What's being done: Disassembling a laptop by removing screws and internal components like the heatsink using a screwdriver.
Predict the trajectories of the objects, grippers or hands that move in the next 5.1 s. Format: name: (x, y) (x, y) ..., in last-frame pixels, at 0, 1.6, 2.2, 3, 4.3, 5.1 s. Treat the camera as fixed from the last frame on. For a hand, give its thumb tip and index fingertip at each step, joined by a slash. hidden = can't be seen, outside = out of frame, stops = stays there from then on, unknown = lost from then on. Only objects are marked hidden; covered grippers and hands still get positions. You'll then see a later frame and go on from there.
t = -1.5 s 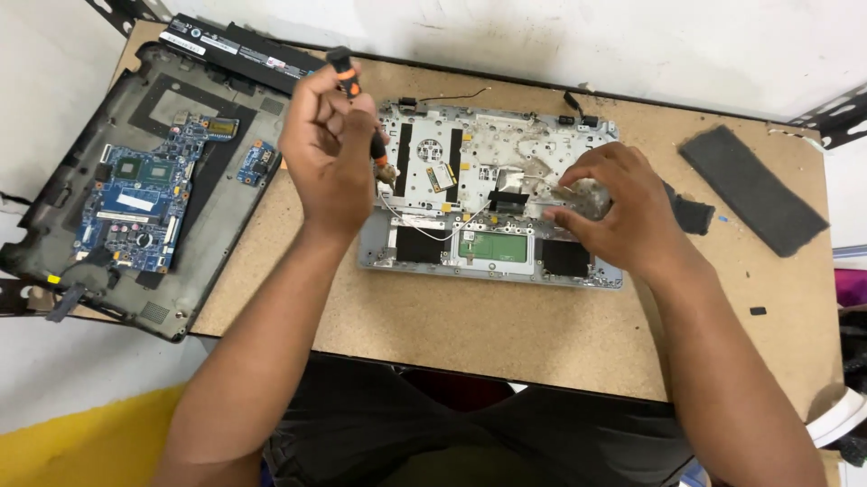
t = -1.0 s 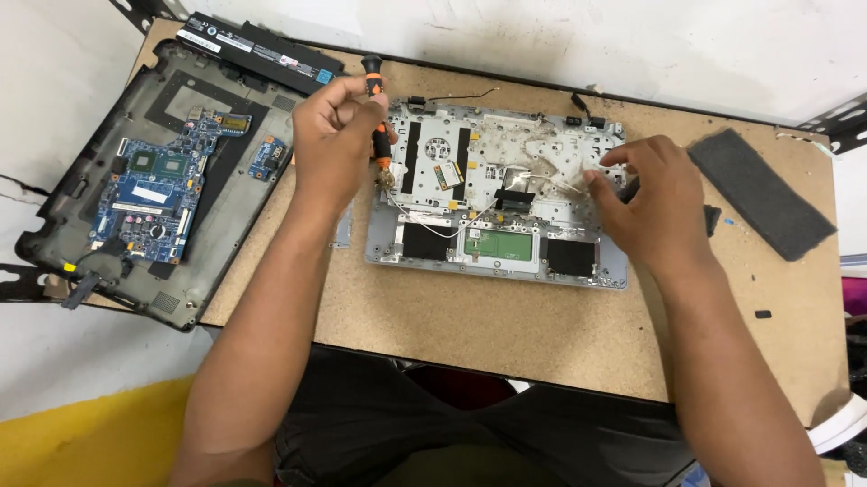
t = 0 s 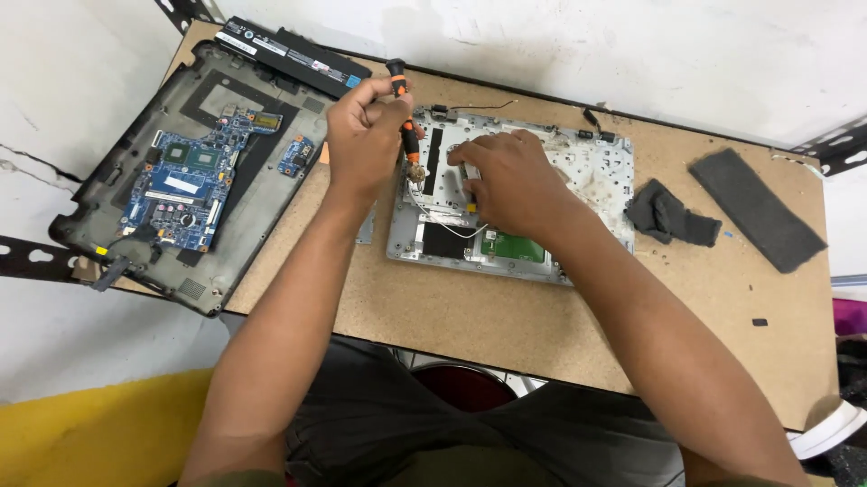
orange and black screwdriver: (406, 124) (397, 112) (418, 129) (419, 137) stops
small wireless card: (470, 172) (258, 206) stops
left hand: (408, 97)/(415, 89) (393, 87)/(395, 82) (420, 100)/(424, 97) (425, 106)/(422, 111) (428, 104)/(421, 110) (429, 115)/(425, 118)
right hand: (468, 189)/(452, 166) (384, 38)/(404, 46) (435, 123)/(427, 102) (436, 142)/(441, 115) (442, 117)/(443, 103) (447, 122)/(455, 108)

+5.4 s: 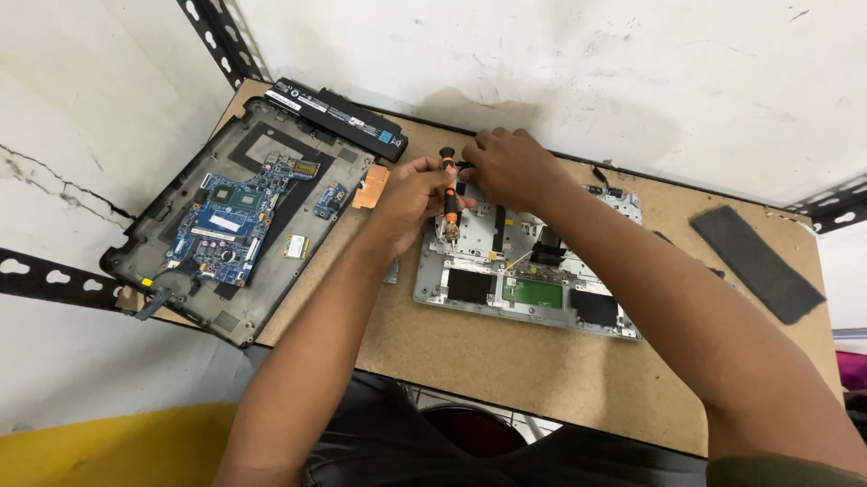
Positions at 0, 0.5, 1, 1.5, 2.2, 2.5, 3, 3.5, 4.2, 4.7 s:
orange and black screwdriver: (450, 196) (452, 198) (452, 199) (451, 197) (450, 197) (452, 195) (452, 194) (449, 188) (436, 181) (445, 187)
perforated metal plate with white wire: (527, 230) (527, 230) (527, 230) (527, 230) (527, 230) (527, 230) (527, 230) (527, 230) (574, 227) (588, 228)
left hand: (459, 171)/(459, 171) (460, 174)/(461, 173) (462, 177)/(460, 173) (462, 172)/(456, 173) (453, 172)/(446, 173) (452, 173)/(450, 173) (451, 173)/(447, 176) (448, 169)/(453, 165) (436, 157)/(449, 152) (445, 166)/(461, 158)
right hand: (467, 175)/(473, 161) (479, 178)/(480, 169) (482, 177)/(477, 167) (480, 201)/(471, 175) (476, 180)/(461, 157) (472, 171)/(467, 161) (479, 157)/(477, 150) (540, 170)/(546, 164) (648, 221)/(647, 202) (657, 216)/(648, 203)

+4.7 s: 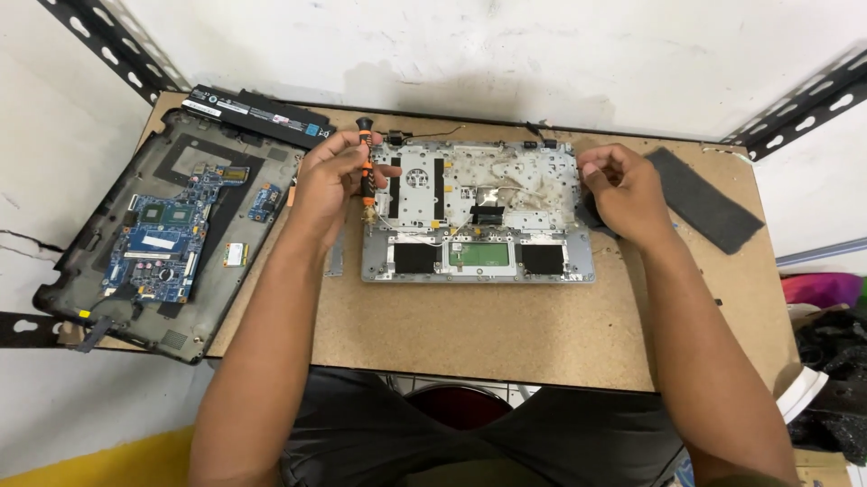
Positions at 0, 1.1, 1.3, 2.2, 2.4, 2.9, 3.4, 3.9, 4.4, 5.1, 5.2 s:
orange and black screwdriver: (367, 170) (360, 169) (357, 166) (331, 154) (325, 155) (333, 157) (332, 155) (331, 156) hidden hidden hidden
perforated metal plate with white wire: (474, 187) (480, 187) (484, 183) (489, 172) (490, 170) (490, 166) (491, 160) (494, 142) (410, 125) (183, 167) (177, 165)
left hand: (362, 148)/(378, 138) (359, 146)/(376, 135) (357, 144)/(372, 133) (320, 131)/(336, 119) (312, 129)/(329, 117) (323, 133)/(341, 120) (323, 128)/(344, 118) (321, 129)/(342, 118) (374, 160)/(386, 157) (395, 167)/(398, 157) (397, 161)/(397, 148)
right hand: (588, 167)/(578, 156) (585, 174)/(584, 144) (591, 174)/(590, 136) (604, 168)/(604, 132) (608, 167)/(609, 130) (614, 164)/(620, 122) (616, 161)/(624, 121) (627, 154)/(638, 113) (563, 124)/(568, 80) (291, 128)/(295, 91) (280, 131)/(285, 91)

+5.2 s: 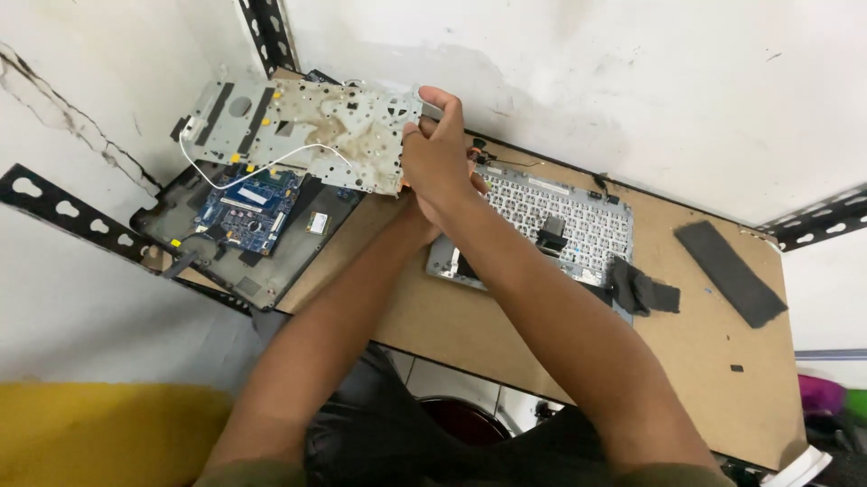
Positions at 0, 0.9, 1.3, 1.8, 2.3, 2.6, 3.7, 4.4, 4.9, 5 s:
orange and black screwdriver: hidden (499, 194) (506, 197) (540, 166) (624, 213) (620, 269) (656, 242) (721, 216) (645, 221) (609, 231)
perforated metal plate with white wire: (301, 133) (313, 149) stops
crumpled dark cloth: (639, 288) (639, 288) (639, 288) (639, 288) hidden hidden (634, 300) (657, 259) (668, 249) (671, 247)
left hand: (477, 178)/(476, 167) (498, 185)/(502, 166) (505, 191)/(506, 171) (536, 169)/(544, 142) (621, 216)/(628, 170) (595, 197)/(606, 185) (521, 197)/(530, 197) (521, 196)/(531, 195) (519, 200)/(536, 196) (520, 201)/(537, 197)
right hand: (412, 126)/(422, 95) (383, 156)/(417, 133) (383, 175)/(397, 138) (571, 207)/(565, 185) (593, 247)/(594, 230) (616, 277)/(603, 269) (653, 245)/(645, 247) (713, 212)/(713, 220) (633, 228)/(632, 225) (600, 239)/(595, 229)

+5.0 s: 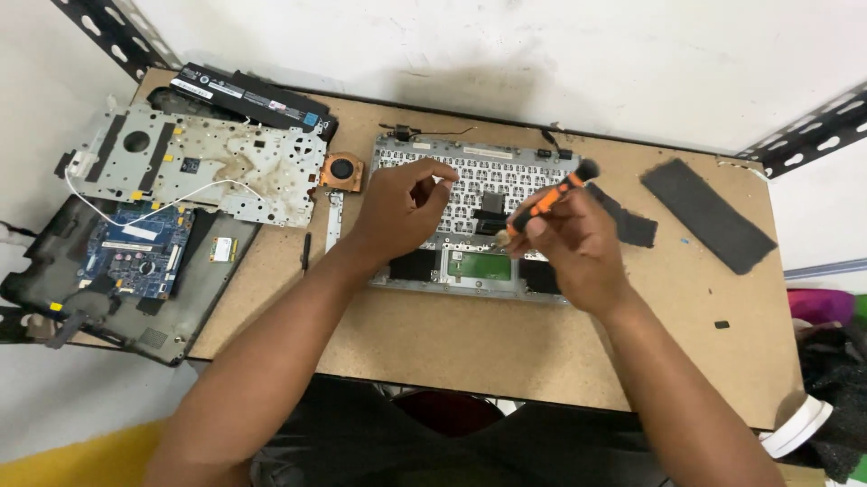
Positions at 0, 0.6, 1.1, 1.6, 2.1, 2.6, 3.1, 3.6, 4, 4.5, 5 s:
orange and black screwdriver: (543, 206) (497, 203) (496, 206) (495, 210) (490, 206) (486, 196) (485, 200) (483, 211) (479, 198) (491, 194) (483, 197)
left hand: (441, 184)/(460, 176) (464, 202)/(478, 195) (463, 204)/(479, 197) (461, 204)/(476, 198) (484, 223)/(493, 188) (488, 217)/(491, 208) (487, 215)/(486, 221) (490, 231)/(475, 232) (486, 223)/(482, 221) (490, 225)/(474, 226) (489, 226)/(475, 230)
right hand: (532, 218)/(528, 204) (489, 221)/(480, 207) (489, 220)/(481, 204) (483, 222)/(478, 209) (476, 223)/(485, 219) (478, 198)/(483, 169) (463, 215)/(478, 209) (474, 231)/(477, 234) (456, 207)/(478, 201) (465, 211)/(483, 212) (464, 218)/(471, 214)

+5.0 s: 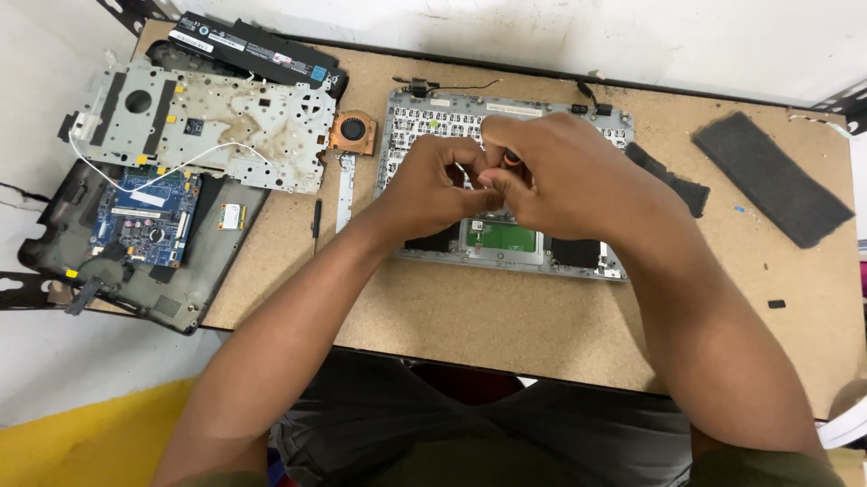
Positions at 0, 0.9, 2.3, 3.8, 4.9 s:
orange and black screwdriver: (509, 161) (503, 170) (488, 185) (508, 183) (504, 183)
left hand: (515, 195)/(499, 198) (512, 194)/(484, 207) (501, 198)/(497, 199) (514, 200)/(505, 188) (517, 202)/(491, 192)
right hand: (487, 185)/(494, 181) (484, 189)/(503, 164) (471, 197)/(486, 196) (486, 164)/(510, 151) (504, 161)/(521, 174)

